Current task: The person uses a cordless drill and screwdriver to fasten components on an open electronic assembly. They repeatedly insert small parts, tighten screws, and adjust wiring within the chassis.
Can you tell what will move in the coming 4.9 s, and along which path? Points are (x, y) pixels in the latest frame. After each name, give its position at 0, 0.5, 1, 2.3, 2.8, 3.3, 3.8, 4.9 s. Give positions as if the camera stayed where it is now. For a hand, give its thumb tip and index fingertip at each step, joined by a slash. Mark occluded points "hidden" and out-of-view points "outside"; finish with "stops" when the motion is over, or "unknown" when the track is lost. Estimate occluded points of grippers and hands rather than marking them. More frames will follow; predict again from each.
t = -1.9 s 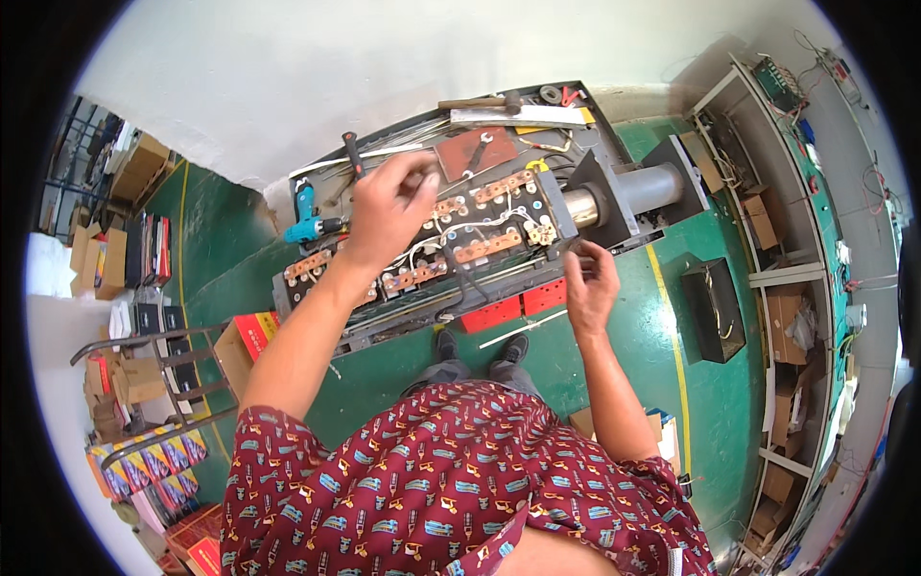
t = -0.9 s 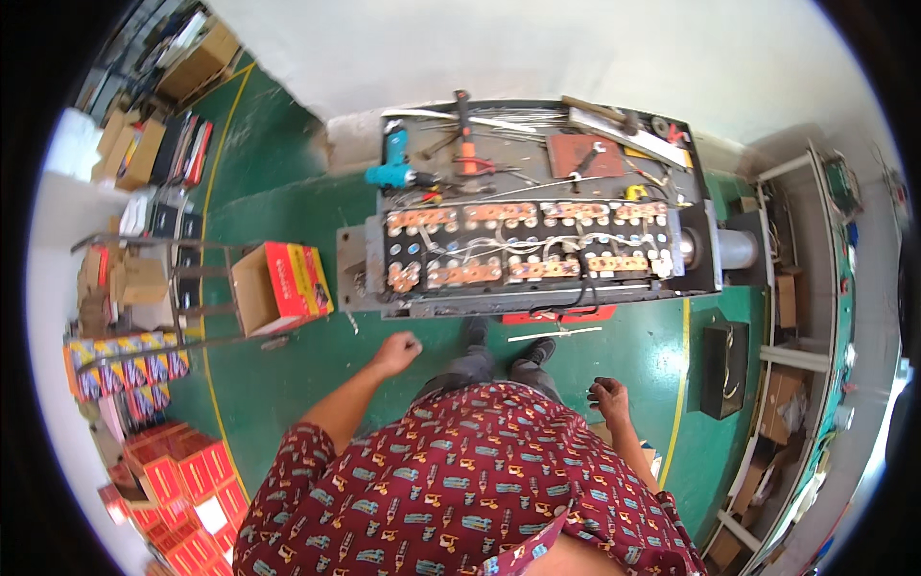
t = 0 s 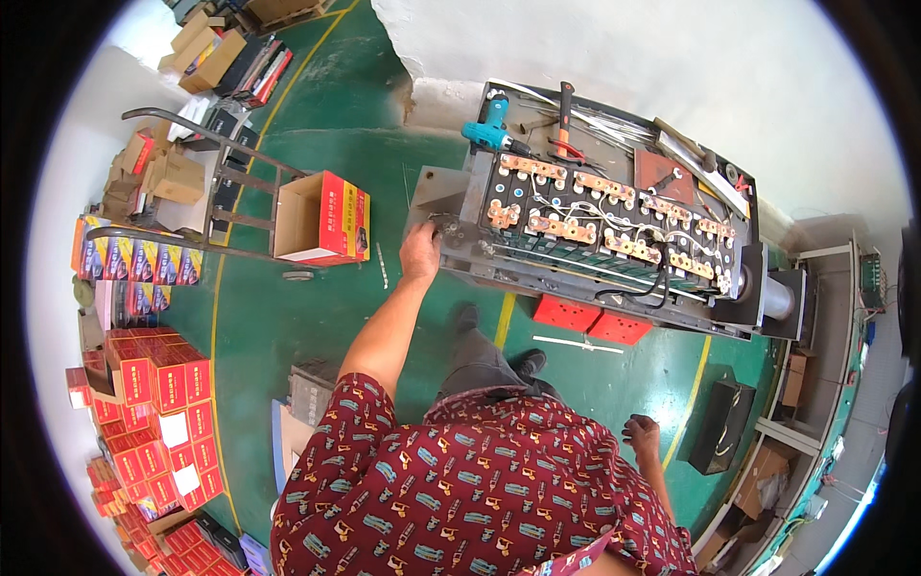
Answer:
left hand: (440, 234)/(436, 226) (440, 235)/(434, 235) (452, 274)/(451, 282) (458, 280)/(462, 283) (456, 277)/(459, 282) (448, 277)/(455, 283) (455, 271)/(459, 278) (449, 259)/(449, 251)
right hand: (629, 421)/(628, 417) (500, 323)/(502, 317) (452, 281)/(453, 277) (466, 287)/(463, 291) (459, 284)/(465, 280) (459, 288)/(460, 278) (466, 284)/(468, 278) (475, 277)/(471, 285)

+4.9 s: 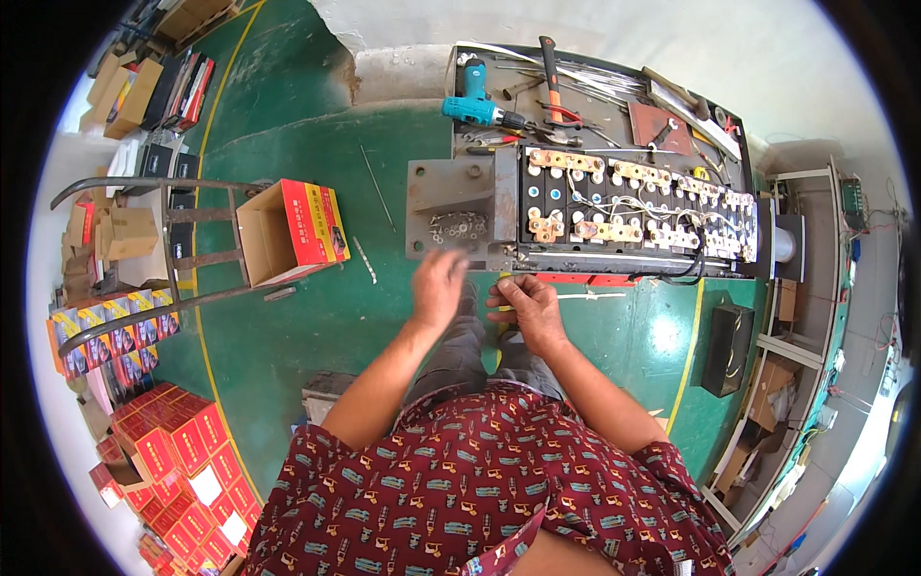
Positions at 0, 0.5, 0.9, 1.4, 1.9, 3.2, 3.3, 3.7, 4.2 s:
small metal screw with washers: hidden hidden (572, 308) (681, 318) (697, 314) hidden hidden hidden hidden
left hand: (466, 263)/(463, 254) (441, 234)/(433, 229) (544, 302)/(542, 296) (675, 317)/(676, 309) (691, 321)/(697, 307) (673, 285)/(669, 274) (673, 285)/(669, 273) (685, 261)/(681, 250) (693, 237)/(693, 227)
right hand: (503, 282)/(499, 290) (526, 301)/(522, 301) (584, 315)/(577, 312) (693, 324)/(685, 321) (704, 312)/(699, 312) (715, 252)/(714, 247) stops

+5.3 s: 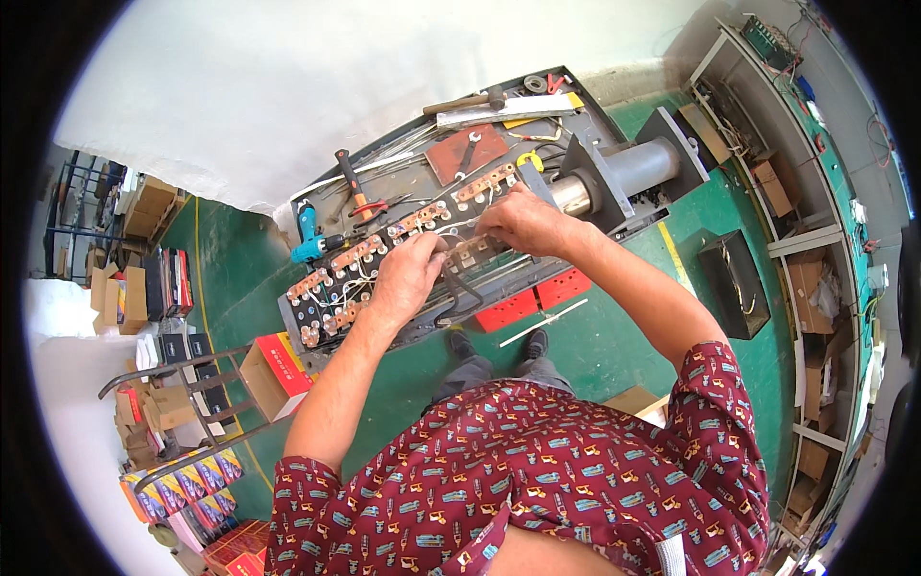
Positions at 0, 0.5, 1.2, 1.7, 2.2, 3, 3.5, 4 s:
left hand: (440, 259)/(440, 249) (440, 260)/(439, 250) (432, 258)/(432, 250) (433, 264)/(432, 256) (437, 268)/(434, 263) (449, 268)/(444, 263) (455, 268)/(447, 264) (426, 325)/(421, 314)
right hand: (493, 234)/(484, 234) (498, 237)/(484, 239) (501, 247)/(483, 248) (501, 250)/(484, 251) (506, 250)/(486, 251) (506, 249)/(486, 253) (507, 247)/(486, 251) (512, 241)/(490, 243)

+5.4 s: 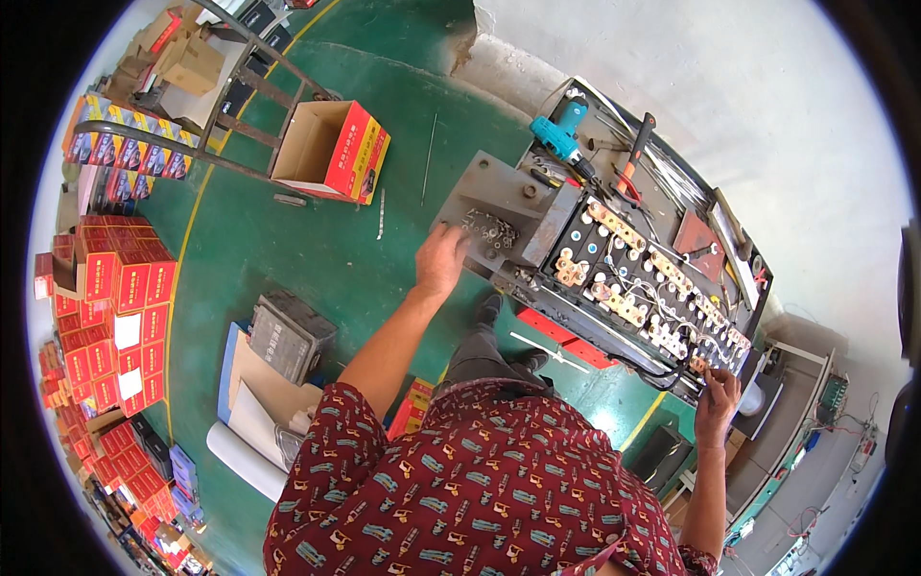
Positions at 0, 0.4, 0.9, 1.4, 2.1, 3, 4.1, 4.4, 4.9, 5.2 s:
small metal screw with washers: hidden hidden hidden (444, 231) hidden (545, 337) (680, 414) (677, 417) hidden hidden
left hand: (466, 241)/(463, 236) (474, 233)/(473, 228) (462, 239)/(457, 233) (451, 234)/(447, 228) (464, 237)/(463, 230) (549, 340)/(550, 337) (679, 415)/(681, 409) (677, 421)/(681, 412) (681, 395)/(690, 389) (700, 364)/(704, 358)
right hand: (710, 389)/(708, 372) (709, 390)/(708, 371) (707, 390)/(707, 373) (706, 391)/(707, 373) (706, 389)/(707, 373) (698, 392)/(704, 381) (684, 420)/(674, 413) (676, 423)/(671, 413) (680, 416)/(682, 395) (701, 378)/(708, 369)

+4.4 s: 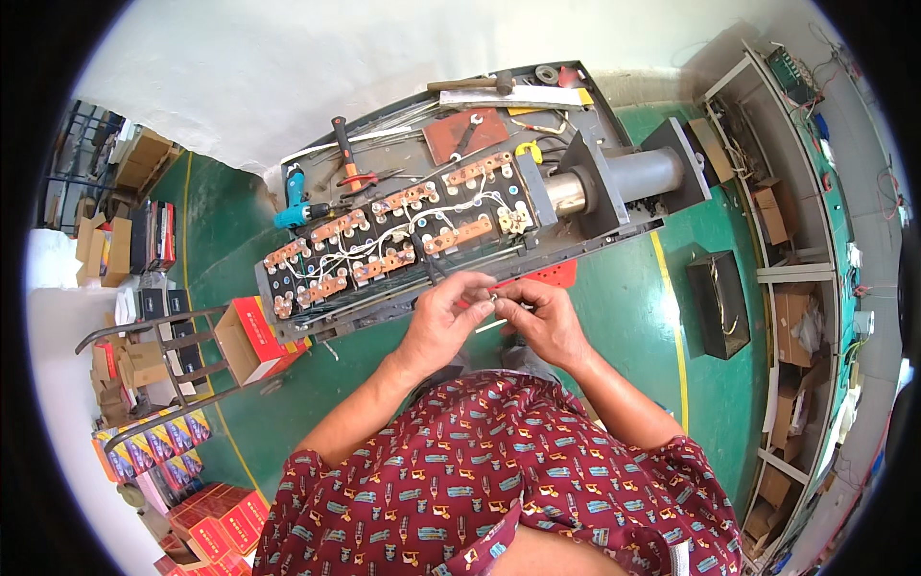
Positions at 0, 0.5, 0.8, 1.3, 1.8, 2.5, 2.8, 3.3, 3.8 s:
left hand: (489, 304)/(490, 291) (460, 282)/(461, 268) (453, 238)/(456, 229) (457, 235)/(461, 226) (456, 236)/(461, 230) (459, 240)/(463, 234) (460, 239)/(461, 231) (458, 235)/(463, 225) (397, 289)/(404, 281)
right hand: (498, 305)/(492, 299) (485, 297)/(474, 278) (493, 239)/(485, 225) (487, 238)/(481, 231) (487, 238)/(481, 232) (490, 239)/(484, 236) (487, 238)/(483, 235) (560, 222)/(550, 213) (576, 317)/(565, 312)

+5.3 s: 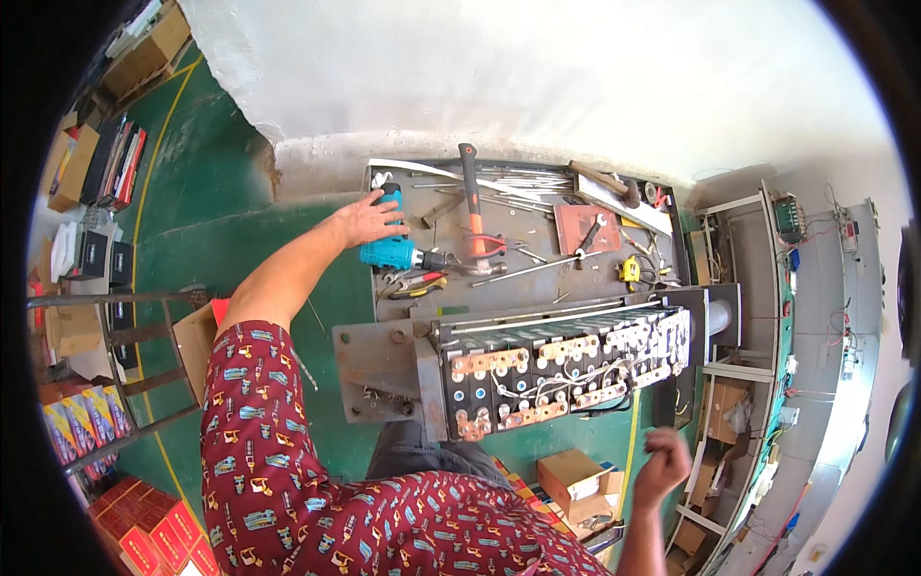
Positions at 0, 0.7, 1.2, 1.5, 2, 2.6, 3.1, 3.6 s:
teal cordless drill: (389, 248) (299, 306) (228, 443) (255, 453) (603, 421) (636, 405) (571, 433) (570, 437)
red and black handled pliers: (492, 240) (484, 211) (477, 189) (676, 313) (710, 458) (704, 438) (675, 356) (675, 344)
left hand: (370, 231)/(405, 227) (279, 317)/(280, 292) (261, 445)/(249, 435) (377, 475)/(348, 452) (711, 464)/(704, 438) (708, 446)/(702, 431) (659, 458)/(645, 436) (650, 463)/(633, 438)
right hand: (657, 445)/(648, 442) (483, 255)/(471, 235) (494, 215)/(499, 194) (693, 319)/(669, 324) (709, 461)/(693, 456) (693, 459)/(680, 456) (663, 374)/(670, 364) (666, 365)/(670, 358)

